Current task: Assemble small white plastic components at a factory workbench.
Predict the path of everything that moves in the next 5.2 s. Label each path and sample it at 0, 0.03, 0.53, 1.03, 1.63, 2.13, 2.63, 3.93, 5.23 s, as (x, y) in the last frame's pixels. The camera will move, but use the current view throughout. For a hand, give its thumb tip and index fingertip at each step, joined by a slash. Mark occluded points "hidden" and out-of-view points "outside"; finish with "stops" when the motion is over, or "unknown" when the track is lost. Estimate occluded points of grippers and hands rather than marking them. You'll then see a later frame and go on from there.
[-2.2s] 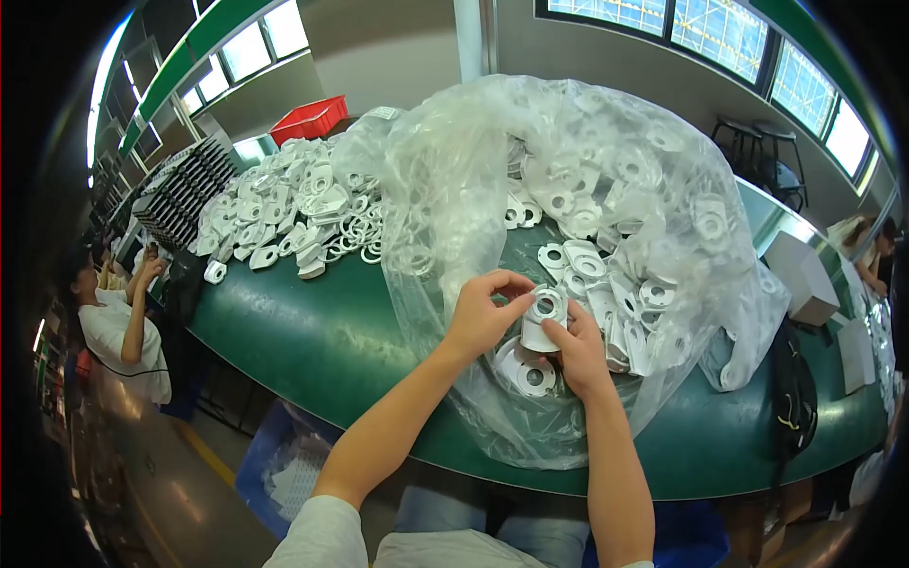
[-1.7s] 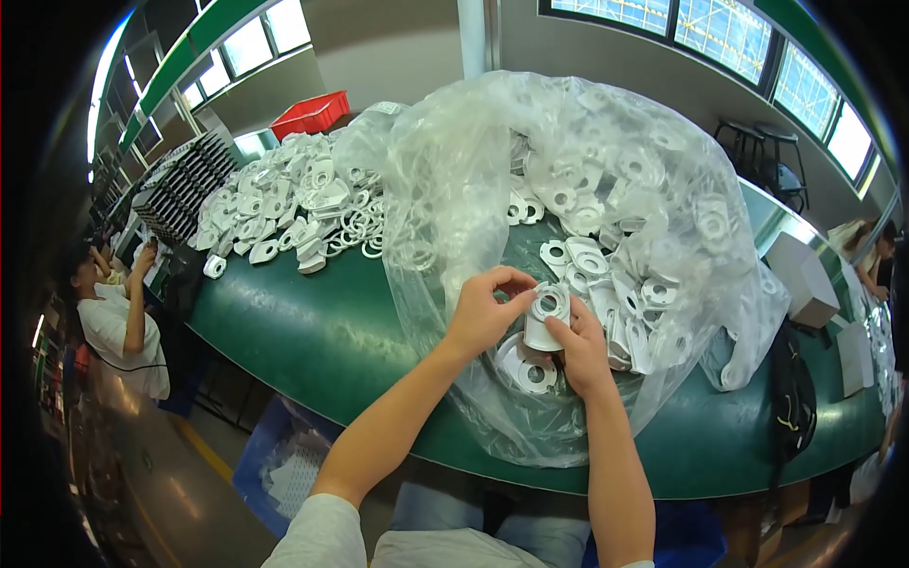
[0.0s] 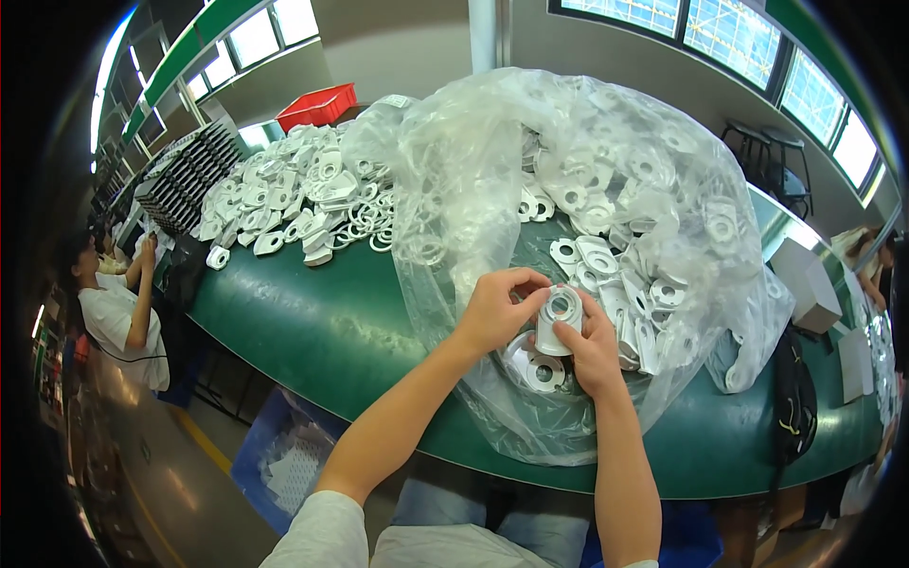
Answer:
white plastic plate with round hole: (558, 319) (558, 320) (555, 315) (560, 319) (552, 325) (550, 337) (555, 324) hidden (258, 251)
left hand: (544, 290)/(545, 284) (546, 292)/(547, 287) (546, 287)/(547, 288) (547, 293)/(548, 293) (550, 297)/(558, 288) (555, 306)/(552, 300) (544, 304)/(554, 283) (275, 203)/(271, 177) (383, 251)/(381, 246)
right hand: (557, 323)/(557, 292) (557, 324)/(556, 293) (556, 318)/(552, 297) (560, 313)/(556, 300) (567, 303)/(549, 313) (571, 305)/(554, 326) (582, 302)/(555, 308) (575, 301)/(549, 310) (562, 310)/(545, 310)

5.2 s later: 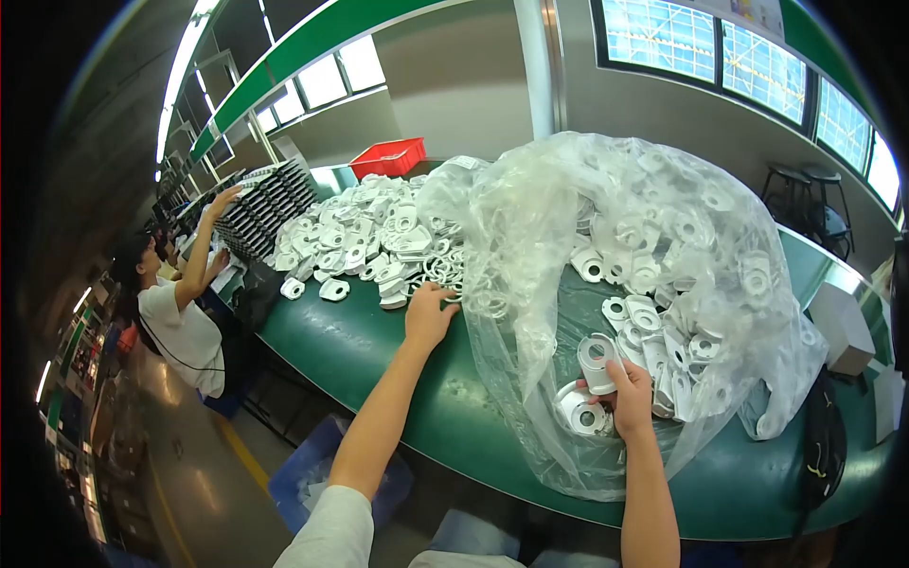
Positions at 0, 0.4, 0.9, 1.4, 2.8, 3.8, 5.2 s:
white C-shaped plastic ring: hidden (427, 282) (452, 277) (410, 286) (773, 401) (595, 316) (581, 320)
white C-shaped plastic ring: hidden hidden (451, 298) (442, 326) stops
left hand: (453, 302)/(451, 298) (424, 275)/(428, 279) (435, 275)/(444, 271) (400, 280)/(407, 277) (748, 421)/(762, 421) (590, 360)/(604, 350) (574, 335)/(572, 326)
right hand: (608, 362)/(594, 362) (613, 362)/(599, 350) (611, 363)/(598, 351) (614, 363)/(601, 354) (591, 359)/(588, 348) (611, 360)/(608, 340) (625, 354)/(610, 345)

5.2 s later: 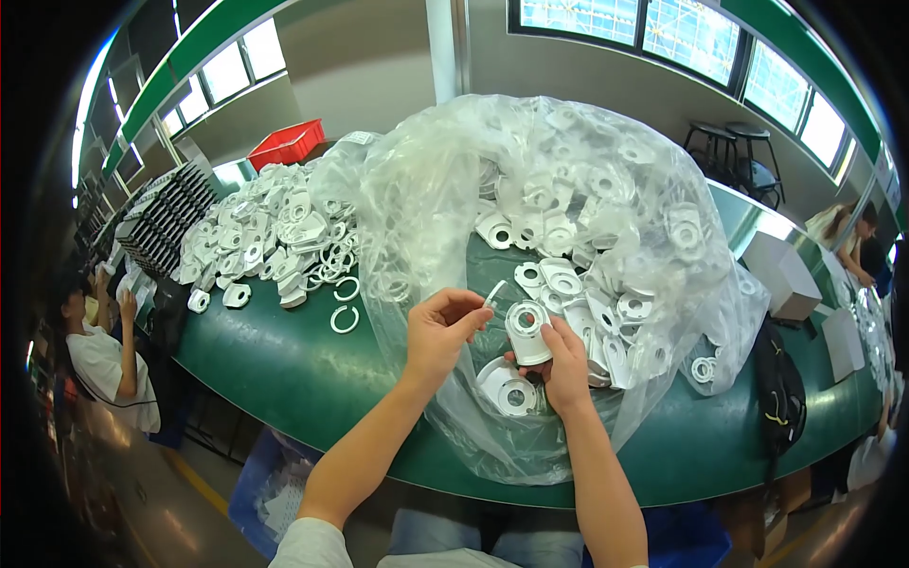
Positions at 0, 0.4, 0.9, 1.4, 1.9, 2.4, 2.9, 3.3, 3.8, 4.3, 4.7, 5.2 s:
white plastic plate with round hole: (528, 332) (528, 335) (525, 335) (527, 334) (530, 335) (526, 334) (527, 343) (523, 343) (520, 348) (516, 368) (514, 359) (523, 352)
white C-shaped plastic ring: (493, 294) (513, 311) (509, 312) (518, 317) (527, 318) (524, 318) (529, 327) (524, 327) (520, 330) (515, 351) (516, 342) (525, 349)
small white plastic ring insert: (525, 319) (525, 321) (522, 321) (524, 321) (528, 321) (525, 323) (528, 330) (523, 330) (519, 335) (514, 355) (516, 351) (518, 347)
left hand: (487, 312)/(483, 302) (504, 333)/(514, 317) (510, 343)/(520, 330) (510, 355)/(525, 339) (518, 366)/(530, 343) (497, 321)/(503, 298) (510, 329)/(513, 320) (504, 329)/(508, 321) (510, 329)/(519, 315) (511, 334)/(507, 332) (509, 336)/(511, 326) (513, 351)/(520, 337)
right hand: (548, 324)/(530, 316) (545, 326)/(528, 319) (545, 325)/(528, 321) (545, 324)/(528, 324) (543, 329)/(533, 324) (538, 332)/(529, 319) (532, 335)/(521, 331) (526, 336)/(518, 334) (534, 329)/(517, 342) (528, 337)/(518, 360) (520, 343)/(516, 350) (529, 355)/(529, 336)

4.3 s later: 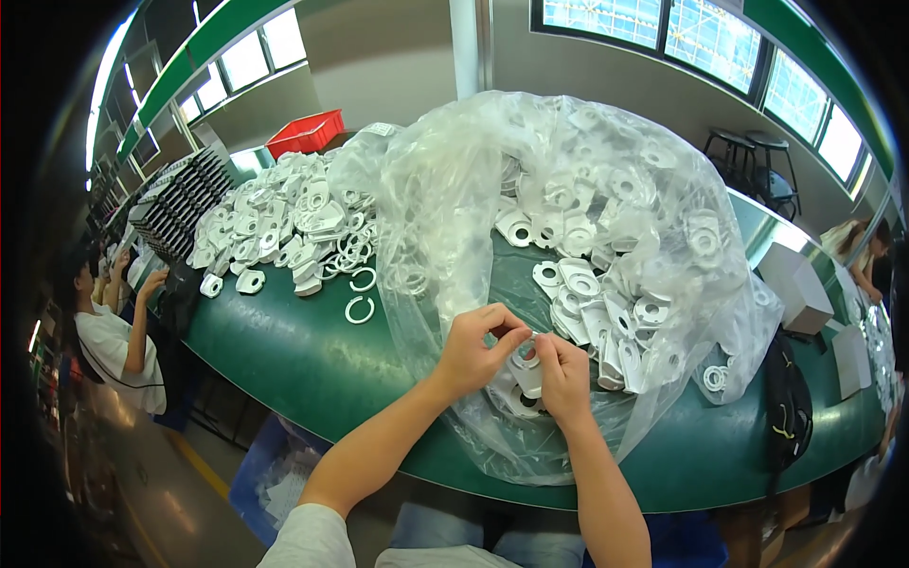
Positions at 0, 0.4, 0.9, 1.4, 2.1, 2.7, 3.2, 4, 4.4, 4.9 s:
white plastic plate with round hole: (528, 366) (527, 358) (538, 351) (531, 343) (538, 343) (320, 298) hidden hidden hidden hidden
white plastic plate with round hole: (516, 230) (516, 230) (516, 230) (516, 230) (516, 230) (516, 230) (516, 230) (505, 266) (507, 269) (544, 307)
white C-shaped plastic ring: (528, 349) (530, 341) (539, 348) (534, 339) (538, 331) hidden hidden hidden hidden hidden
small white plastic ring insert: (527, 354) (529, 350) (532, 345) (534, 341) (538, 333) hidden hidden hidden hidden hidden
left hand: (525, 333)/(522, 330) (523, 334)/(526, 325) (527, 350)/(536, 335) (532, 353)/(543, 313) (530, 353)/(542, 310) (307, 294)/(302, 277) (460, 254)/(466, 240) (542, 293)/(538, 282) (506, 294)/(510, 281) (537, 307)/(531, 297)
right hand: (542, 337)/(531, 359) (534, 342)/(529, 349) (543, 354)/(544, 335) (550, 336)/(542, 348) (542, 356)/(540, 330) (555, 330)/(545, 326) (549, 335)/(539, 338) (541, 340)/(558, 303) (545, 338)/(548, 312) (529, 348)/(564, 295)

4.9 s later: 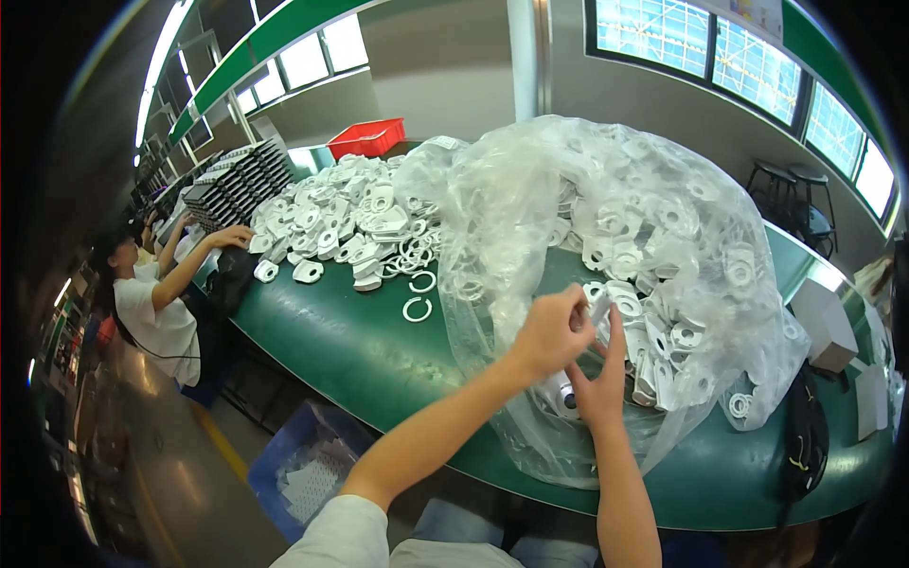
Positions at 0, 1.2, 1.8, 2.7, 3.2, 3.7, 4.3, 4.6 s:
white plastic plate with round hole: (591, 321) (558, 351) (579, 352) (580, 353) (585, 348) stops
white C-shaped plastic ring: (416, 308) (416, 308) (416, 308) (413, 307) (415, 262) (580, 315) (585, 328) (589, 330)
small white plastic ring insert: (740, 405) (735, 396) (585, 337) (582, 340) (588, 337) stops
left hand: (584, 321)/(579, 312) (728, 400)/(729, 396) (574, 325)/(571, 317) (427, 301)/(419, 298) (421, 274)/(419, 264) (563, 310)/(567, 306) (571, 328)/(572, 320) (574, 332)/(576, 324)
right hand: (573, 359)/(610, 312) (562, 347)/(559, 344) (602, 335)/(581, 331) (585, 349)/(579, 336) (589, 347)/(584, 329) (589, 352)/(587, 329) (591, 365)/(589, 329) (590, 365)/(589, 329)

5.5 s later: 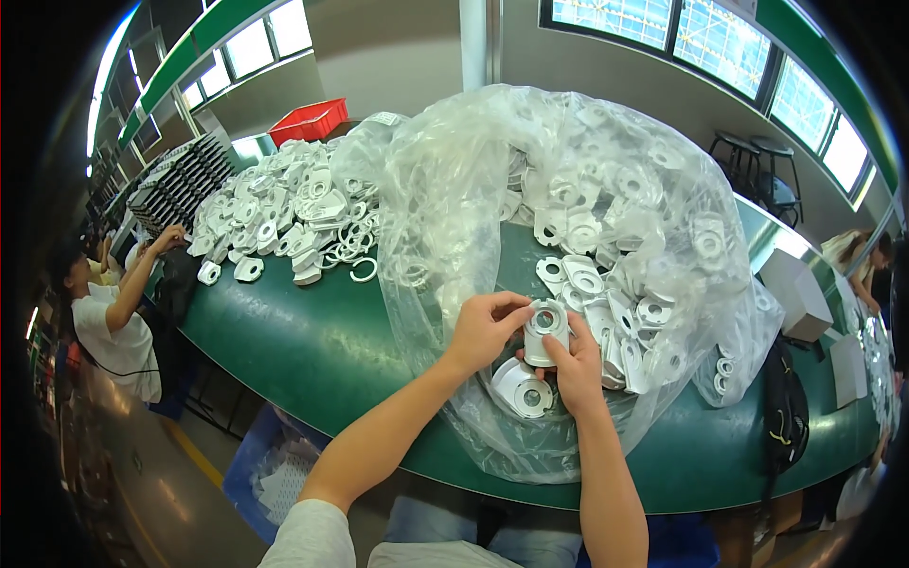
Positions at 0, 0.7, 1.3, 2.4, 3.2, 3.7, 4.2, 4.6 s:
white plastic plate with round hole: (545, 332) (544, 340) (540, 343) (547, 340) (544, 332) (535, 362) (555, 347) (561, 347)
white C-shaped plastic ring: (545, 317) (551, 323) (546, 325) (554, 330) (557, 328) (543, 351) hidden hidden
small white plastic ring insert: (545, 319) (546, 326) hidden hidden hidden (536, 354) hidden hidden
left hand: (529, 311)/(533, 307) (536, 316)/(542, 306) (536, 322)/(544, 314) (536, 324)/(543, 313) (534, 332)/(544, 319) (530, 339)/(536, 331) (541, 344)/(551, 332) (541, 352)/(552, 340)
right hand: (547, 337)/(546, 312) (549, 326)/(536, 323) (549, 326)/(533, 334) (545, 334)/(546, 333) (546, 339)/(545, 325) (545, 338)/(536, 341) (561, 353)/(562, 336) (563, 361)/(564, 343)

